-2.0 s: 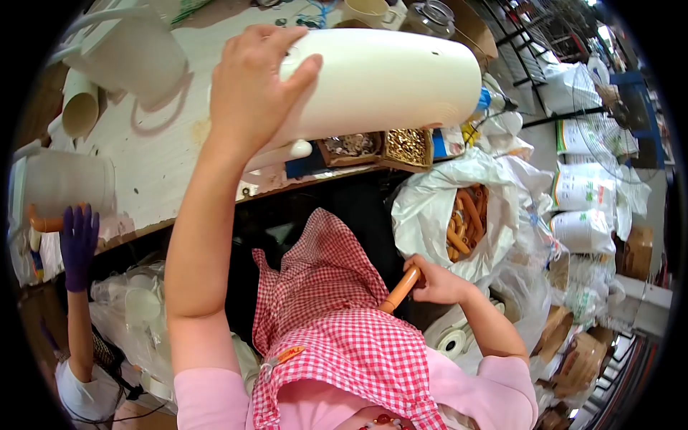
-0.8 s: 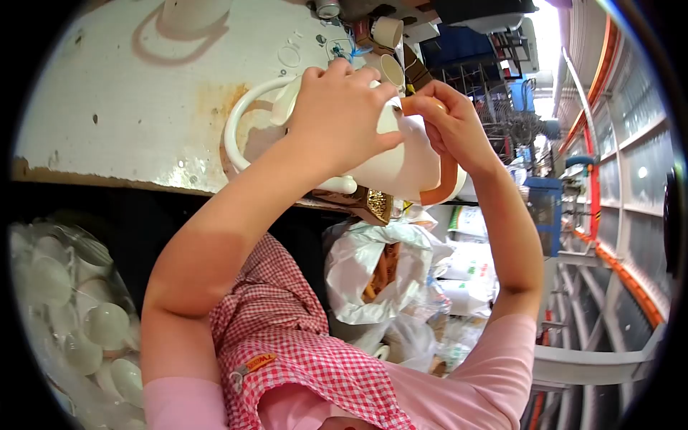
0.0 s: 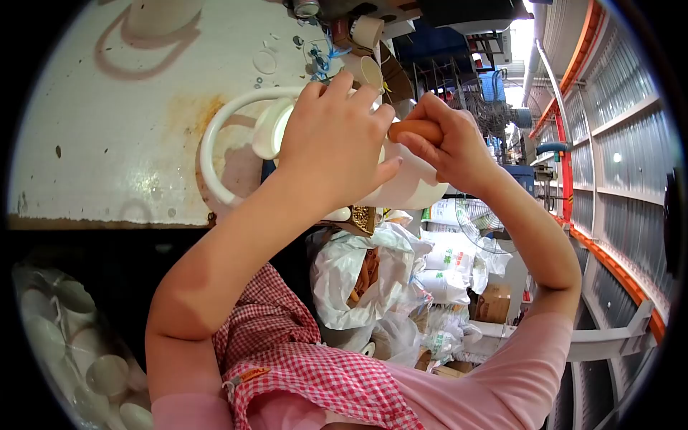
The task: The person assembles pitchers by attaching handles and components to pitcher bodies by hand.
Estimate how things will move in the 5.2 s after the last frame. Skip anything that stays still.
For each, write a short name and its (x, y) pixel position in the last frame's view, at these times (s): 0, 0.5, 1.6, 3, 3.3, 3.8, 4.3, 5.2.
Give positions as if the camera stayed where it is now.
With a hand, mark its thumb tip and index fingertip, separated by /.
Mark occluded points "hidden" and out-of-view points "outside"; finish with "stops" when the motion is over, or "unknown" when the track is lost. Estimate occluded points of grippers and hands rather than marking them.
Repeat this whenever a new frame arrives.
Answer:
white plastic pitcher body: (396, 181) (397, 170) (416, 190) (253, 270) (248, 265) (250, 258) (242, 259) (256, 263)
orange curved handle: (424, 131) (419, 131) (456, 129) (169, 211) (169, 206) (172, 201) (157, 204) (170, 216)
small silver washer: hidden hidden hidden hidden hidden hidden (339, 194) (391, 128)
left hand: (383, 154)/(381, 111) (383, 151)/(383, 111) (451, 136)/(440, 110) (141, 287)/(83, 237) (135, 288)/(85, 234) (132, 286)/(85, 231) (117, 289)/(73, 240) (136, 297)/(82, 257)
right hand: (402, 139)/(416, 123) (397, 140)/(415, 122) (438, 201)/(428, 195) (400, 135)/(393, 129) (391, 147)/(389, 135) (324, 196)/(325, 186) (344, 195)/(345, 182) (404, 130)/(405, 122)

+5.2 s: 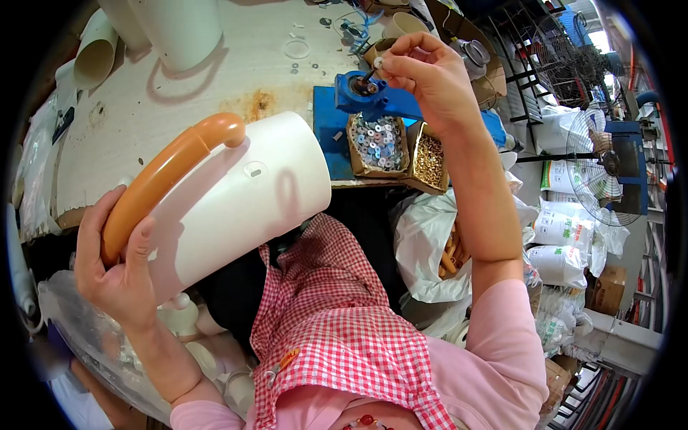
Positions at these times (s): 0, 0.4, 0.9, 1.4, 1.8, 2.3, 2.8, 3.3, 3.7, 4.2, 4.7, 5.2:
white plastic pitcher body: (234, 201) (234, 197) (382, 76) (381, 76) (390, 92) (429, 119) (439, 126) (413, 105) (402, 100) (391, 106) (304, 203) (424, 272)
orange curved handle: (163, 172) (159, 167) outside (344, 4) (415, 21) (455, 56) (457, 68) (434, 54) (431, 49) (432, 48) (307, 106) (404, 263)
left hand: (142, 214)/(116, 193) (138, 212)/(112, 191) (220, 42)/(198, 10) (278, 29)/(259, 8) (376, 27)/(342, 14) (399, 50)/(367, 41) (395, 54)/(372, 47) (391, 68)/(362, 51) (394, 69)/(362, 50) (391, 63)/(362, 46) (234, 100)/(218, 70) (381, 268)/(375, 245)
right hand: (387, 58)/(392, 51) (405, 87)/(400, 86) (420, 96)/(399, 74) (410, 91)/(397, 72) (414, 86)/(396, 75) (409, 84)/(389, 69) (414, 88)/(395, 74) (408, 89)/(396, 70) (411, 89)/(399, 74) (406, 88)/(398, 71) (442, 218)/(447, 215) (500, 294)/(503, 295)

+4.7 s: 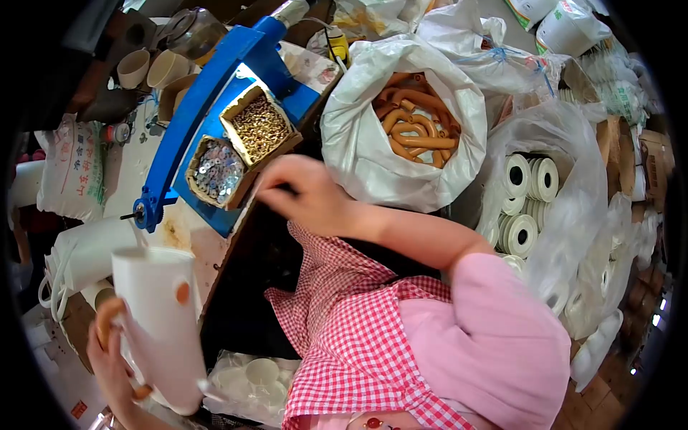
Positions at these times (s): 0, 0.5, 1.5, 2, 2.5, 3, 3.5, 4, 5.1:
white plastic pitcher body: (159, 322) (288, 256) (308, 251) (300, 270) (266, 289) (210, 342) (121, 362) (175, 417) (175, 417)
orange curved handle: (107, 328) (236, 292) (269, 308) (282, 328) (284, 332) (201, 410) (126, 375) outside outside
white round pitcher base: hidden hidden (506, 111) (316, 191) (272, 205) (181, 362) (131, 338) (122, 346) hidden
white plastic pitcher body: (95, 253) (95, 253) (95, 253) (95, 253) (95, 253) (95, 253) (95, 253) (95, 253) (294, 288)
left hand: (113, 327)/(108, 314) (246, 298)/(237, 280) (283, 328)/(271, 315) (294, 349)/(278, 335) (300, 346)/(280, 341) (202, 418)/(177, 408) (138, 351)/(135, 348) (68, 318)/(52, 323) (236, 348)/(215, 338)
right hand: (264, 194)/(267, 184) (514, 129)/(519, 126) (541, 168)/(534, 122) (342, 262)/(310, 214) (265, 231)/(269, 220) (242, 110)/(234, 155) (268, 190)/(272, 206) (277, 214)/(278, 224) (293, 217)/(298, 208)

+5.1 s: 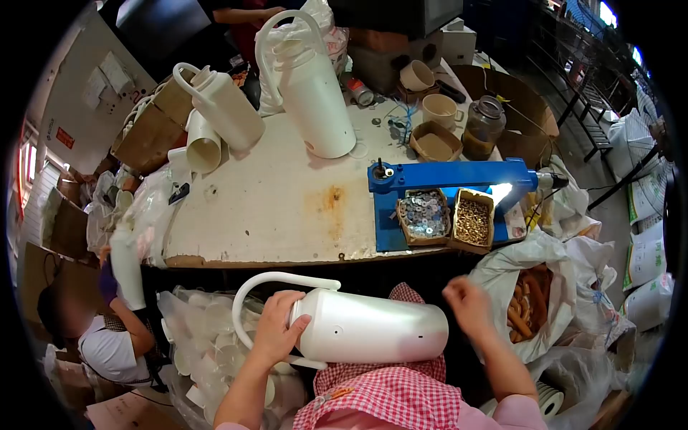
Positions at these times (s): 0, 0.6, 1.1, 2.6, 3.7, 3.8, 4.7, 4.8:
small brass rivet: hidden hidden (479, 217) (395, 163) (386, 159) hidden hidden hidden
left hand: (310, 320)/(300, 295) (311, 327)/(307, 291) (309, 313)/(298, 284) (309, 310)/(297, 284) (307, 310)/(301, 284) (308, 311)/(299, 284) (305, 313)/(289, 286) (305, 312)/(289, 284)
right hand: (448, 291)/(453, 289) (468, 223)/(470, 219) (471, 216)/(474, 215) (378, 156)/(381, 153) (419, 220)/(422, 215) (425, 218)/(431, 219) (384, 157)/(382, 154) (385, 157)/(384, 158)

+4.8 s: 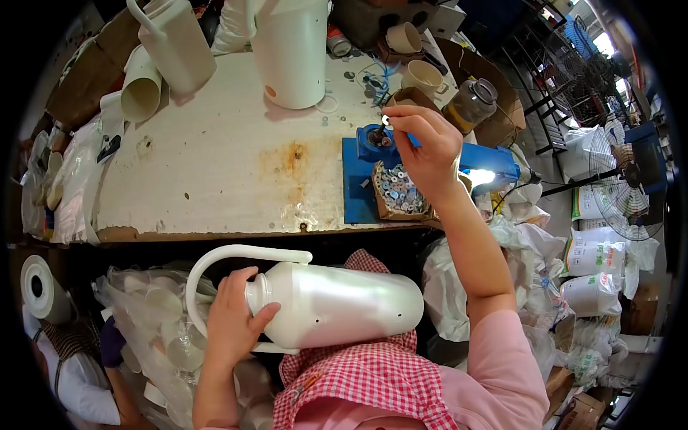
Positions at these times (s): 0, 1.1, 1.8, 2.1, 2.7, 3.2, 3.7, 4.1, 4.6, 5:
white plastic pitcher body: (339, 306) (263, 269) (400, 147) (413, 148) (415, 148) (442, 157) (436, 155) (431, 154) (438, 155) (405, 164)
orange curved handle: hidden hidden hidden hidden hidden hidden (494, 264) (520, 283) (522, 222) (430, 116)
small silver washer: (386, 119) (388, 134) hidden hidden hidden hidden hidden hidden hidden hidden
left hand: (276, 306)/(253, 271) (136, 317)/(145, 294) (287, 122)/(298, 117) (313, 123)/(320, 118) (315, 123)/(319, 118) (388, 134)/(391, 104) (390, 127)/(387, 102) (385, 124)/(381, 99) (398, 147)/(389, 106) (390, 144)/(373, 106)
right hand: (397, 124)/(400, 125) (344, 246)/(343, 217) (495, 130)/(486, 127) (504, 139)/(495, 135) (499, 136)/(490, 136) (494, 266)/(488, 266) (489, 270)/(497, 262) (517, 264)/(528, 268) (536, 214)/(515, 200) (393, 105)/(410, 103)

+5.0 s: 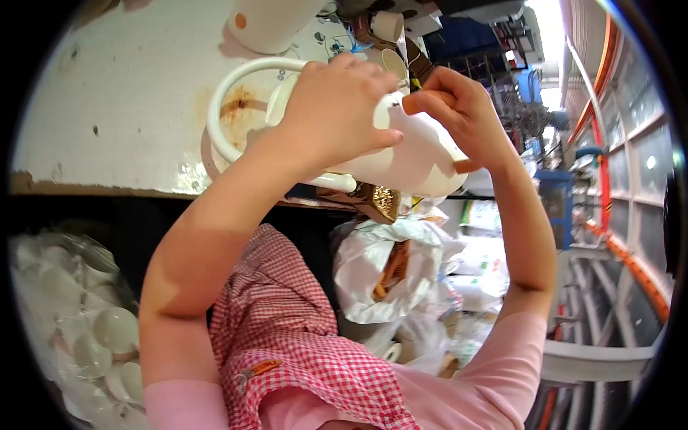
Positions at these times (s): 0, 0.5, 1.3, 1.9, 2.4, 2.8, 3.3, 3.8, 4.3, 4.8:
white plastic pitcher body: (398, 156) (386, 164) (383, 164) (385, 164) (388, 164) (391, 160) (431, 155) (429, 159) (222, 170) (253, 183)
orange curved handle: (446, 124) (445, 148) (439, 144) (421, 103) (420, 103) (421, 104) (458, 123) (465, 94) (162, 19) (200, 103)
left hand: (389, 130)/(387, 86) (385, 130)/(383, 89) (383, 131)/(381, 93) (386, 129)/(382, 90) (388, 127)/(381, 90) (389, 129)/(384, 95) (416, 127)/(428, 92) (453, 97)/(442, 73) (89, 59)/(81, 68) (160, 138)/(126, 113)
right hand: (418, 97)/(427, 101) (414, 83)/(420, 100) (412, 86)/(423, 102) (397, 97)/(423, 97) (394, 98)/(422, 100) (393, 97)/(420, 103) (469, 154)/(455, 152) (483, 179)/(474, 171) (382, 188)/(385, 187) (429, 174)/(427, 170)

